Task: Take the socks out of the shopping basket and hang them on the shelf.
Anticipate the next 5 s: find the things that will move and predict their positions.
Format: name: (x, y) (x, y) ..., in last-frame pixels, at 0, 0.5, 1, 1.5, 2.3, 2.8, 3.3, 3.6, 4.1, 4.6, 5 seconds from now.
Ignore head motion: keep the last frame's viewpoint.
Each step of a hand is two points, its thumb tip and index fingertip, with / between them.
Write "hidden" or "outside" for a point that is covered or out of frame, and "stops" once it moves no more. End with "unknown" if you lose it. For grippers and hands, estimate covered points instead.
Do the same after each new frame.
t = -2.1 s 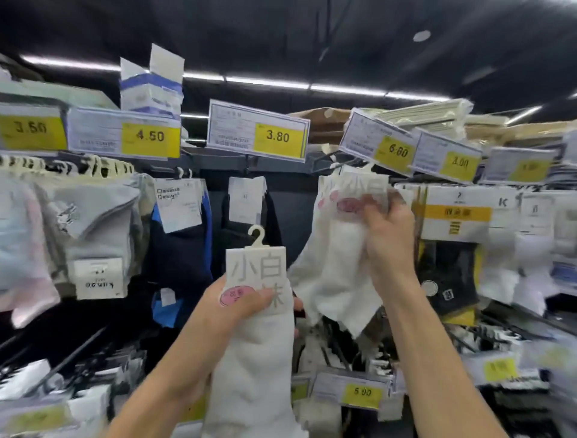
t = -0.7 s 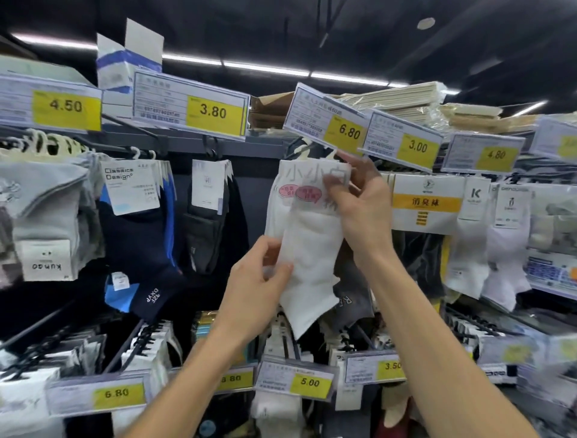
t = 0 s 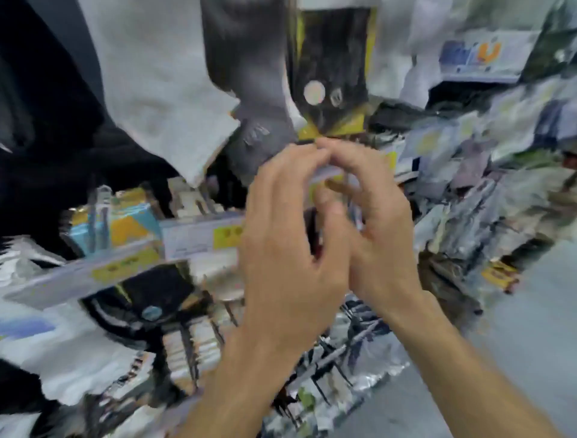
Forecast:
pink socks with kunao tag: hidden hidden outside hidden hidden outside outside outside outside outside (473, 372)
grey and light blue socks bunch: hidden outside outside outside outside outside outside outside outside outside (442, 411)
left hand: (331, 198)/(327, 155) outside outside outside outside outside outside outside outside outside (502, 427)/(473, 392)
right hand: (319, 185)/(321, 140) outside outside outside outside outside outside outside outside outside (566, 385)/(552, 372)

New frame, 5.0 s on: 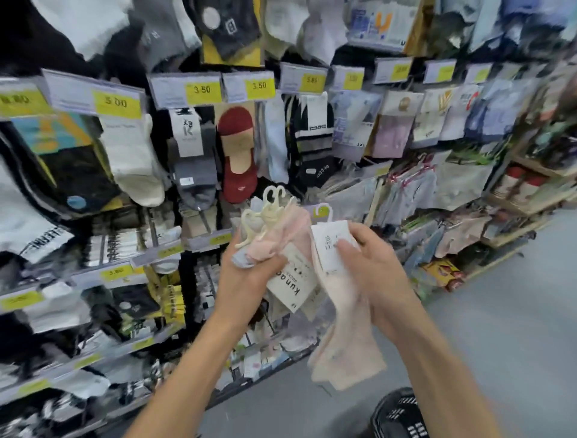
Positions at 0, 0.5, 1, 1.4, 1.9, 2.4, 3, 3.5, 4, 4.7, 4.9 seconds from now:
pale pink socks with white card: (344, 307) (310, 215) (294, 153) (281, 150) (278, 142) stops
grey cartoon socks with kunao tag: hidden hidden hidden hidden hidden (206, 168) (189, 166) (218, 229) (227, 274) (216, 250) (213, 247)
pink socks with kunao tag: (284, 237) (271, 199) (271, 161) (252, 160) (223, 157) (213, 135) (188, 137) (186, 190) (211, 255) (205, 262) (205, 251)
grey and light blue socks bunch: (246, 251) (249, 209) (243, 168) (223, 169) (201, 180) (177, 150) (145, 172) (153, 213) (176, 259) (157, 268) (161, 260)
left hand: (284, 264)/(280, 249) (285, 209)/(276, 197) (273, 170)/(257, 158) (256, 171)/(245, 167) (236, 175)/(222, 159) (213, 161)/(178, 136) (204, 175)/(152, 143) (162, 195)/(184, 198) (210, 256)/(206, 248) (190, 257)/(184, 254) (191, 247)/(186, 246)
right hand: (334, 241)/(324, 228) (307, 194)/(304, 184) (293, 126)/(288, 128) (287, 133)/(290, 130) (219, 164)/(223, 150) (222, 120)/(205, 127) (174, 145)/(170, 133) (215, 173)/(202, 180) (223, 237)/(218, 235) (214, 217)/(219, 224) (199, 213)/(205, 218)

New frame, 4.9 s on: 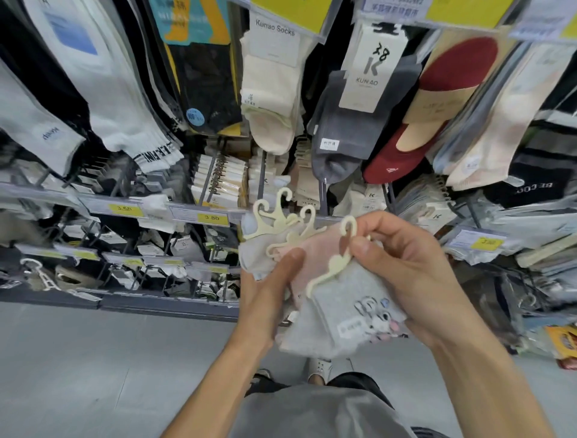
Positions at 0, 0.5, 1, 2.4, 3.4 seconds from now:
grey cartoon socks with kunao tag: (343, 307) (311, 299) (313, 316) (315, 186) (305, 202)
grey and light blue socks bunch: (261, 253) (265, 263) (276, 276) (267, 282) (288, 291)
left hand: (303, 255)/(294, 236) (294, 262)/(291, 244) (301, 274)/(293, 261) (273, 268)/(270, 256) (279, 295)/(271, 275)
right hand: (344, 244)/(347, 249) (316, 236)/(317, 229) (327, 269)/(323, 260) (328, 231)/(328, 222) (315, 254)/(298, 252)

